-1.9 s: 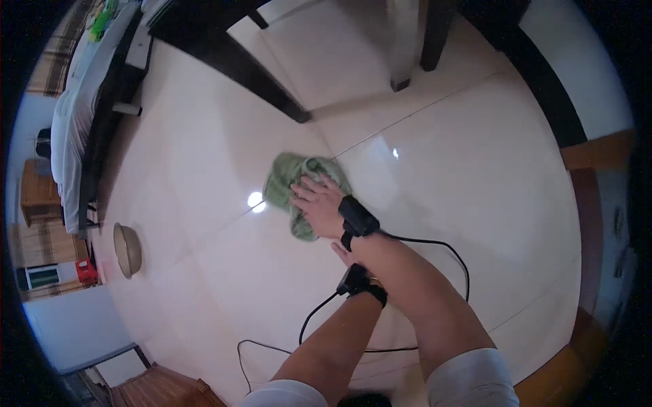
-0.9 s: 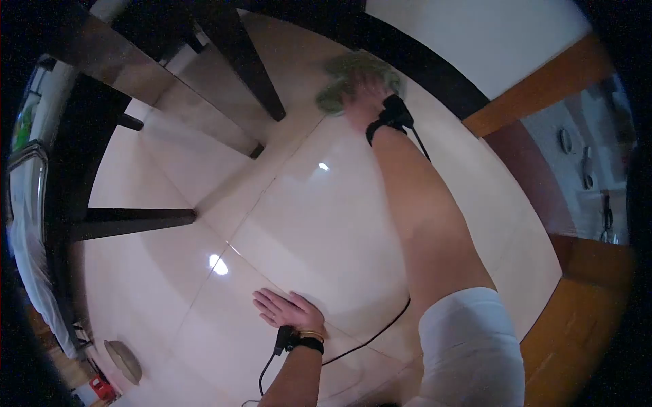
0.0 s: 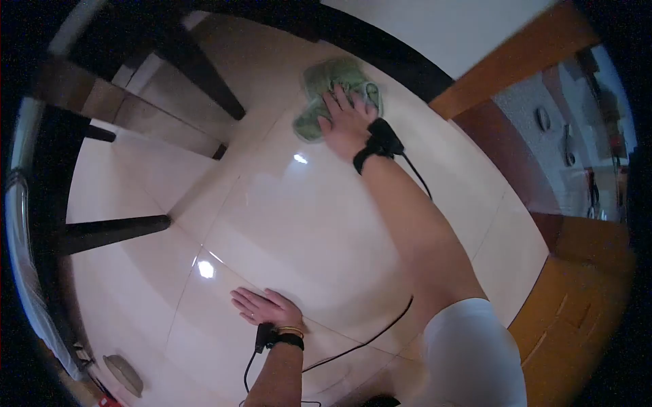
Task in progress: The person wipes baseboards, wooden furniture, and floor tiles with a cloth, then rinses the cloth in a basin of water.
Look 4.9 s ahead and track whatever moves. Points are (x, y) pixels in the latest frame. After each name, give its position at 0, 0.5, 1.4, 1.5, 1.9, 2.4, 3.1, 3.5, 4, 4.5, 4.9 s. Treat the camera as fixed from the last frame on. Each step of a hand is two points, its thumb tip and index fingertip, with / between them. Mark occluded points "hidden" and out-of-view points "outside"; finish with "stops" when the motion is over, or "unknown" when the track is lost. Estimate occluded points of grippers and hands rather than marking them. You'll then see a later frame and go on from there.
green cleaning cloth: (336, 94) (468, 167) (325, 18) (331, 19) (436, 101) (425, 106) (519, 229) (507, 272) (508, 271) (507, 273) (521, 256)
right hand: (327, 116)/(335, 93) (458, 180)/(472, 165) (345, 43)/(326, 28) (350, 40)/(338, 27) (442, 124)/(435, 110) (423, 130)/(425, 120) (509, 235)/(519, 232) (492, 282)/(505, 275) (493, 284)/(506, 276) (491, 285)/(504, 278) (507, 259)/(521, 259)

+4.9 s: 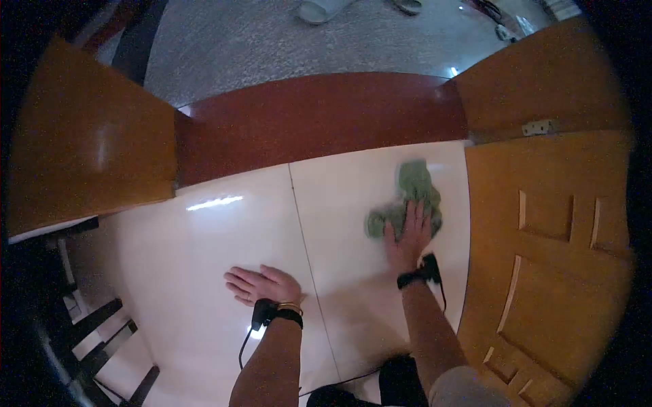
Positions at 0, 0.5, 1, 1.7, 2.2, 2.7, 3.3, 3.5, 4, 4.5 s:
green cleaning cloth: (410, 200) (418, 167) (425, 135) (463, 117) (404, 129) (417, 85) (454, 161) (458, 158) (415, 143) (203, 144)
right hand: (386, 223)/(413, 202) (400, 180)/(424, 164) (421, 156)/(431, 139) (446, 139)/(453, 135) (410, 142)/(410, 122) (409, 93)/(408, 82) (453, 138)/(458, 135) (453, 136)/(458, 134) (429, 138)/(436, 125) (209, 137)/(209, 118)

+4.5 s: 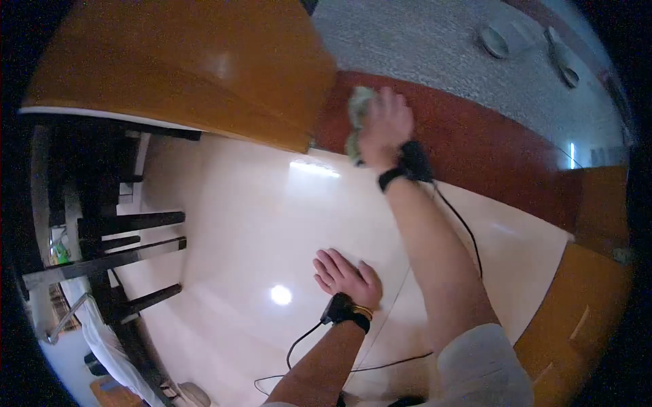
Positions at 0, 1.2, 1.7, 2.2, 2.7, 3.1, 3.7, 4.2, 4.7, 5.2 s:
green cleaning cloth: (361, 120) (571, 192) (397, 305) (429, 233) (397, 329) (407, 324) (406, 330) (410, 326) (228, 366) (216, 387)
right hand: (371, 116)/(376, 97) (577, 189)/(583, 180) (403, 322)/(400, 304) (427, 247)/(434, 218) (387, 339)/(402, 320) (402, 333)/(416, 318) (404, 336)/(421, 317) (397, 323)/(403, 305) (233, 369)/(223, 362) (219, 387)/(211, 385)

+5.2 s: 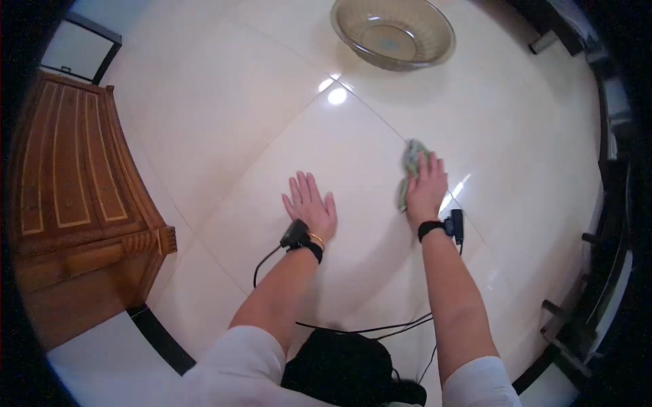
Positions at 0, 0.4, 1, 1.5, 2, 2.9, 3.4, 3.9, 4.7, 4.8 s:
green cleaning cloth: (415, 167) (426, 158) (410, 143) (427, 108) (476, 315) hidden hidden hidden hidden hidden
translucent brown plastic basin: (392, 33) (392, 33) (392, 33) (390, 43) (421, 257) hidden hidden hidden hidden hidden
left hand: (328, 196)/(307, 175) (326, 196)/(304, 177) (325, 201)/(303, 181) (322, 198)/(301, 178) (319, 190)/(300, 174) outside unknown
right hand: (413, 176)/(423, 155) (423, 160)/(443, 149) (410, 148)/(422, 128) (435, 69)/(421, 79) (475, 296)/(471, 303) unknown

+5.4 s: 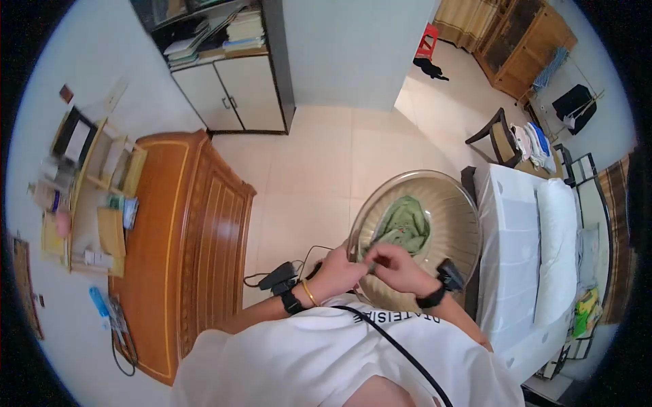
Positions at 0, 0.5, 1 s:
green cleaning cloth: (402, 227) (472, 118) (468, 67)
translucent brown plastic basin: (414, 240) (479, 129) (474, 70)
left hand: (365, 266)/(368, 248) (453, 131)/(452, 123) (460, 73)/(458, 71)
right hand: (375, 270)/(366, 262) (474, 134)/(471, 130) (512, 30)/(503, 31)

